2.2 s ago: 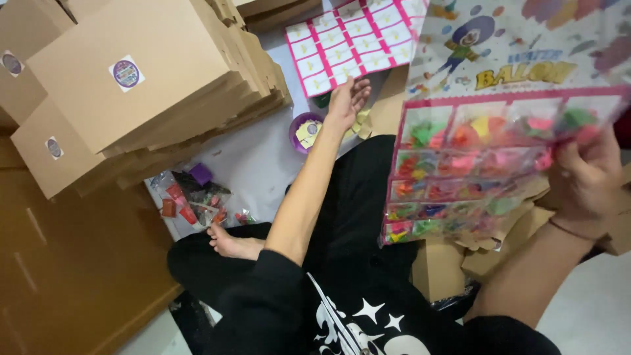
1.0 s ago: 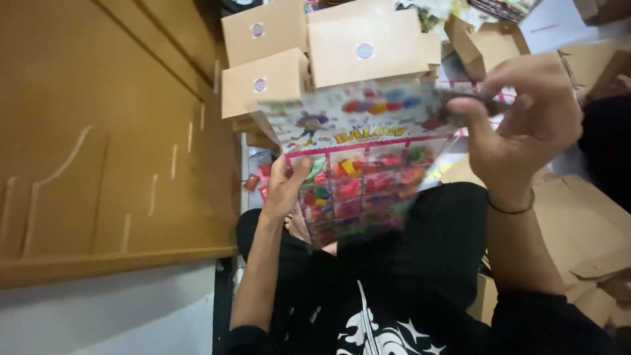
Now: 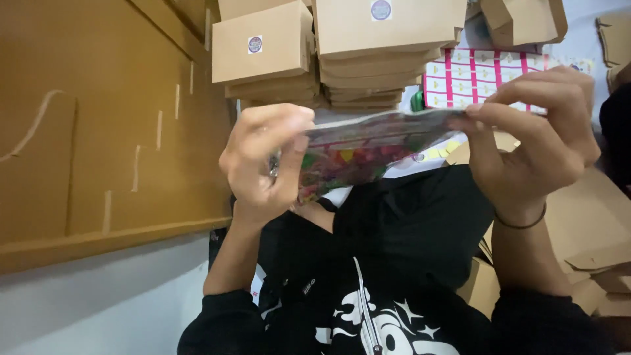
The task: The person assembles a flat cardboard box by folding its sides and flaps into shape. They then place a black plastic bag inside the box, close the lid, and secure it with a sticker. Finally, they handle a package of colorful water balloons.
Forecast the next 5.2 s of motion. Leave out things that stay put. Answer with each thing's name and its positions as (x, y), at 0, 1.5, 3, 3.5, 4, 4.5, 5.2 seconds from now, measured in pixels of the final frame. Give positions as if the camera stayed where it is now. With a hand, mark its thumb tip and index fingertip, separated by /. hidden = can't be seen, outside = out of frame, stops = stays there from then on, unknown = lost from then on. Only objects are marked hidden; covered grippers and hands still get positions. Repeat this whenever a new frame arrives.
colorful water balloon package: (370, 150) (460, 138) (461, 66) (453, 138) (453, 138) (453, 138) hidden
left hand: (311, 136)/(304, 125) (360, 85)/(359, 108) (326, 196)/(322, 194) (258, 263)/(258, 262) (279, 265)/(282, 269) (267, 232)/(256, 218) (262, 232)/(257, 231)
right hand: (443, 113)/(467, 110) (443, 204)/(449, 207) (489, 53)/(491, 58) (425, 147)/(421, 141) (431, 152)/(424, 150) (430, 152)/(426, 149) (420, 139)/(416, 133)

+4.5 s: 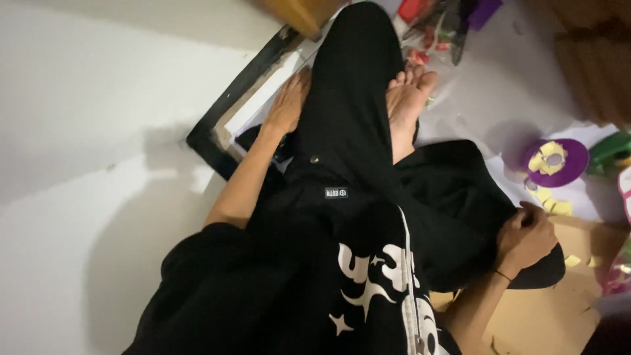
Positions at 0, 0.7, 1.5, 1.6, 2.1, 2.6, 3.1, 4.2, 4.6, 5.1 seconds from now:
small orange-brown packet: (303, 88) (299, 89) (325, 95) (327, 94) (329, 98) (327, 95) (327, 95) hidden hidden hidden
small clear bag of red and orange toys: (418, 57) (418, 57) (418, 57) (418, 57) (420, 48) (432, 65) (443, 80) (433, 99) stops
left hand: (307, 99)/(311, 73) (302, 94)/(299, 86) (320, 77)/(321, 94) (322, 78)/(322, 94) (324, 82)/(323, 101) (321, 76)/(321, 96) (321, 76)/(321, 95) (420, 7)/outside (429, 17)/(428, 5) (430, 43)/(443, 24)
right hand: (522, 212)/(522, 205) (540, 198)/(544, 189) (438, 92)/(441, 84) (437, 92)/(447, 75) (420, 59)/(425, 56) (433, 50)/(437, 44) outside/(396, 4) (455, 109)/(457, 106) (445, 122)/(474, 82) (466, 131)/(475, 119)

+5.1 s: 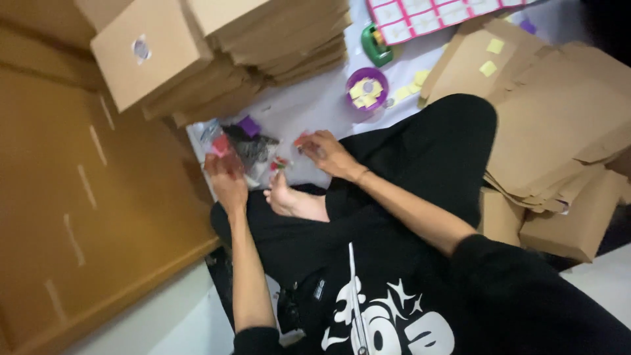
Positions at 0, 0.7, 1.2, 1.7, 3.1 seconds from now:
flat cardboard box blank: (562, 113) (563, 117) (573, 130) (572, 77) (253, 200)
left hand: (236, 164)/(227, 154) (231, 203)/(218, 198) (229, 208)/(215, 203) (279, 210)/(269, 180) (232, 216)/(231, 187)
right hand: (306, 153)/(299, 145) (577, 122)/(614, 128) outside outside (381, 116)/(374, 78)

